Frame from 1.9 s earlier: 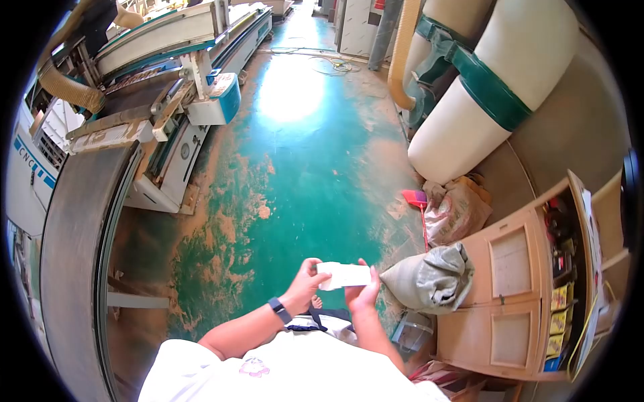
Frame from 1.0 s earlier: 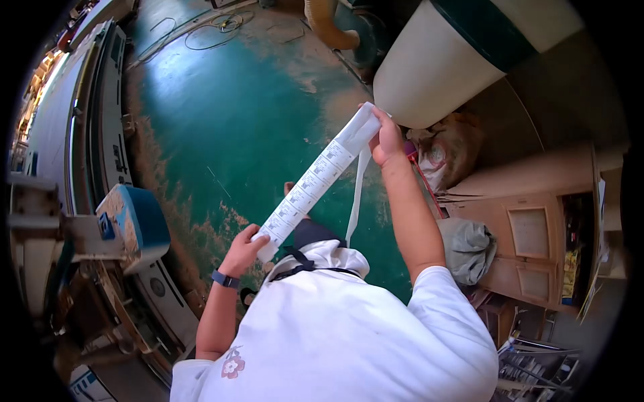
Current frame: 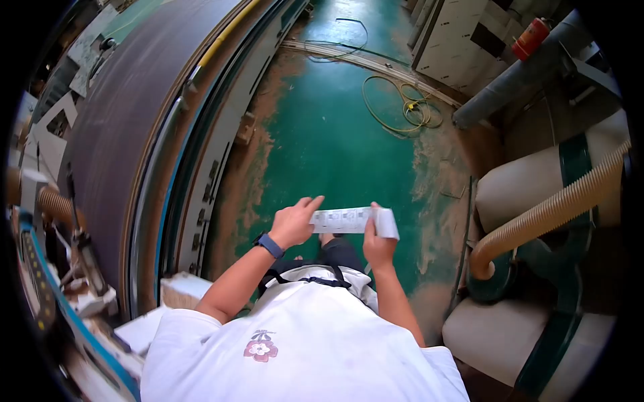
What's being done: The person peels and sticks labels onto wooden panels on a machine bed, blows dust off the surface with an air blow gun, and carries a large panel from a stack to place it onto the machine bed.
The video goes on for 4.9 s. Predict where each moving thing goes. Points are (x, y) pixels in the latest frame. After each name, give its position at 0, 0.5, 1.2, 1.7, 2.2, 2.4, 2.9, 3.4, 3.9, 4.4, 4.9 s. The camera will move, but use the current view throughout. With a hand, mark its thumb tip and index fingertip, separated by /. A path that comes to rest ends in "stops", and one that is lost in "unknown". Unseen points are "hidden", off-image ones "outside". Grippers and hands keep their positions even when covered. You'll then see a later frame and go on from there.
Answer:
roll of white labels with backing strip: (347, 220) (341, 69) outside outside outside outside outside outside outside outside outside
left hand: (309, 224)/(319, 199) (338, 71)/(335, 72) outside outside outside outside outside outside outside outside outside
right hand: (371, 219)/(370, 206) (341, 62)/(334, 60) outside outside outside outside outside outside outside outside outside

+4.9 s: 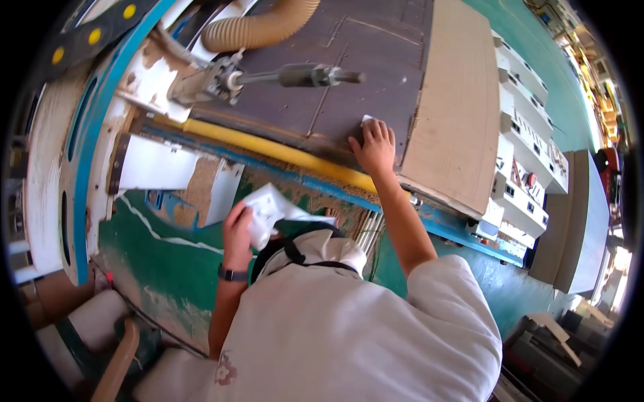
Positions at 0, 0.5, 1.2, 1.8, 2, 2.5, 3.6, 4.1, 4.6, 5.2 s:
roll of white labels with backing strip: (263, 216) (258, 207) (234, 223) (269, 219) (272, 211) (262, 200) (272, 202) (305, 160) (309, 116) (323, 113)
white printed label: (368, 122) (396, 149) stops
white printed label: hidden hidden hidden hidden hidden hidden hidden hidden (422, 75) (411, 88)
left hand: (250, 208)/(250, 200) (256, 198)/(260, 191) (231, 219)/(235, 214) (260, 212)/(262, 210) (264, 203)/(265, 201) (257, 189)/(259, 186) (270, 192)/(274, 186) (299, 155)/(302, 153) (303, 107)/(303, 101) (321, 105)/(321, 101)
right hand: (355, 136)/(365, 128) (266, 187)/(267, 166) (241, 200)/(244, 198) (323, 104)/(325, 103) (309, 144)/(313, 132) (246, 282)/(238, 284) (281, 186)/(284, 163) (317, 141)/(318, 139) (424, 74)/(420, 73) (330, 101)/(331, 92)

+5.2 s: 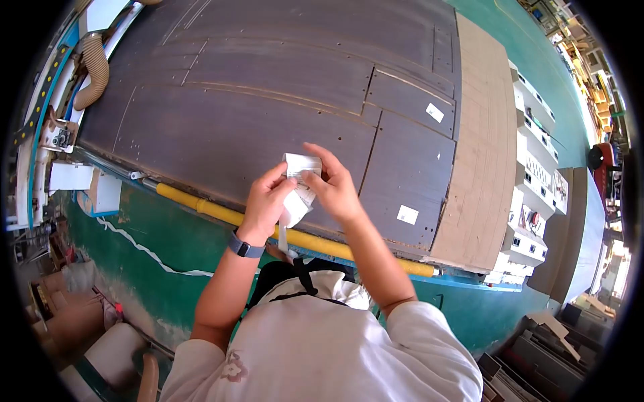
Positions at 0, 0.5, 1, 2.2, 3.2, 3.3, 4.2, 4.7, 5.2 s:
roll of white labels with backing strip: (298, 193) (261, 220) (231, 232) (263, 177) (323, 143) (323, 142) (328, 131) (331, 127) (321, 109)
white printed label: hidden hidden hidden hidden hidden hidden hidden (360, 79) outside
left hand: (293, 180)/(295, 166) (260, 212)/(267, 205) (226, 219)/(230, 212) (261, 175)/(264, 170) (319, 129)/(321, 129) (317, 129)/(319, 128) (320, 121)/(321, 123) (328, 125)/(329, 118) (317, 104)/(314, 102)
right hand: (309, 171)/(311, 148) (269, 204)/(267, 192) (229, 210)/(232, 206) (276, 155)/(273, 140) (326, 127)/(329, 126) (326, 124)/(329, 124) (336, 116)/(338, 109) (356, 91)/(355, 93) (409, 11)/(420, 4)

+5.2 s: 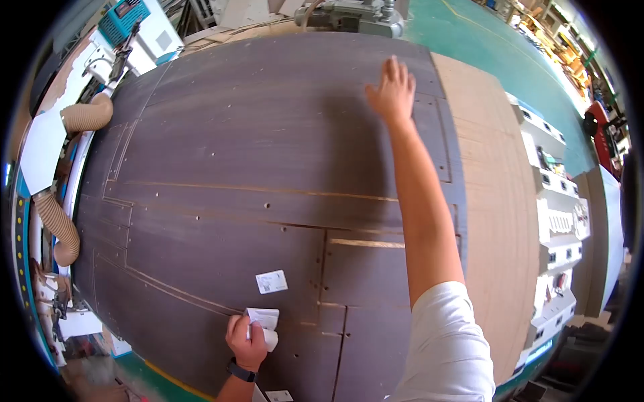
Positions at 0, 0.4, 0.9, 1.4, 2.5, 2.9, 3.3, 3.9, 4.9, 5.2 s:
roll of white labels with backing strip: (265, 330) (257, 325) (252, 356) outside (335, 394) outside hidden hidden hidden hidden
left hand: (256, 325)/(253, 320) (250, 319)/(248, 313) (233, 343)/(234, 330) outside/(260, 398) (326, 390)/(329, 382) outside unknown
right hand: (372, 82)/(385, 61) (341, 98)/(353, 80) (270, 327)/(272, 292) outside/(273, 391) (414, 181)/(430, 165) outside unknown

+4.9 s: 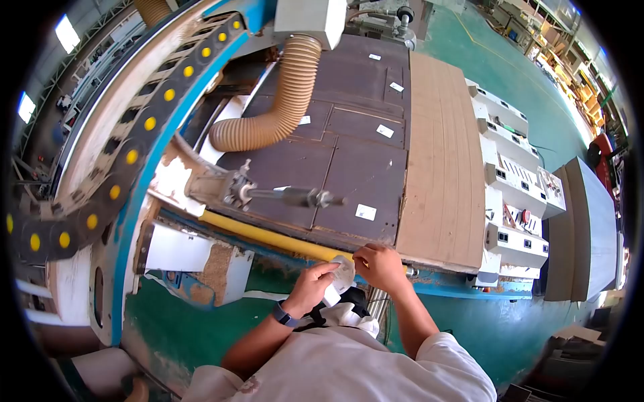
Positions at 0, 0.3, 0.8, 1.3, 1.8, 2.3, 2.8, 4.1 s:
roll of white labels with backing strip: (338, 279) (301, 321) (281, 346) (274, 352) (286, 381) (214, 391) (121, 365) (83, 243)
left hand: (333, 275)/(338, 267) (301, 316)/(306, 309) (282, 336)/(288, 330) (271, 343)/(278, 335) (280, 375)/(286, 367) (215, 392)/(218, 386) (126, 370)/(127, 365) (82, 243)/(84, 238)
right hand: (357, 263)/(357, 260) (309, 317)/(315, 313) (286, 339)/(296, 336) (280, 361)/(289, 343) (291, 392)/(297, 372) (207, 388)/(210, 373) (102, 349)/(107, 343) (83, 229)/(86, 231)

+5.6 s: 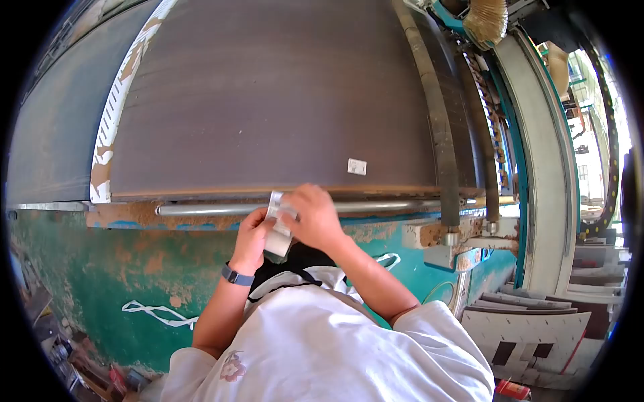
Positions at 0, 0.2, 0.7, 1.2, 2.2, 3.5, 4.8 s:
roll of white labels with backing strip: (278, 229) (281, 206) (281, 176) (296, 144) (292, 144) (118, 187) (93, 223)
white printed label: hidden hidden hidden hidden hidden (164, 73) (78, 147)
left hand: (273, 222)/(279, 214) (274, 206)/(278, 193) (274, 168)/(274, 160) (290, 148)/(291, 142) (287, 142)/(282, 133) (114, 179)/(116, 176) (95, 220)/(97, 221)
right hand: (285, 211)/(286, 197) (298, 169)/(297, 166) (331, 95)/(338, 90) (305, 124)/(304, 113) (299, 133)/(295, 121) (164, 85)/(171, 76) (91, 220)/(93, 213)

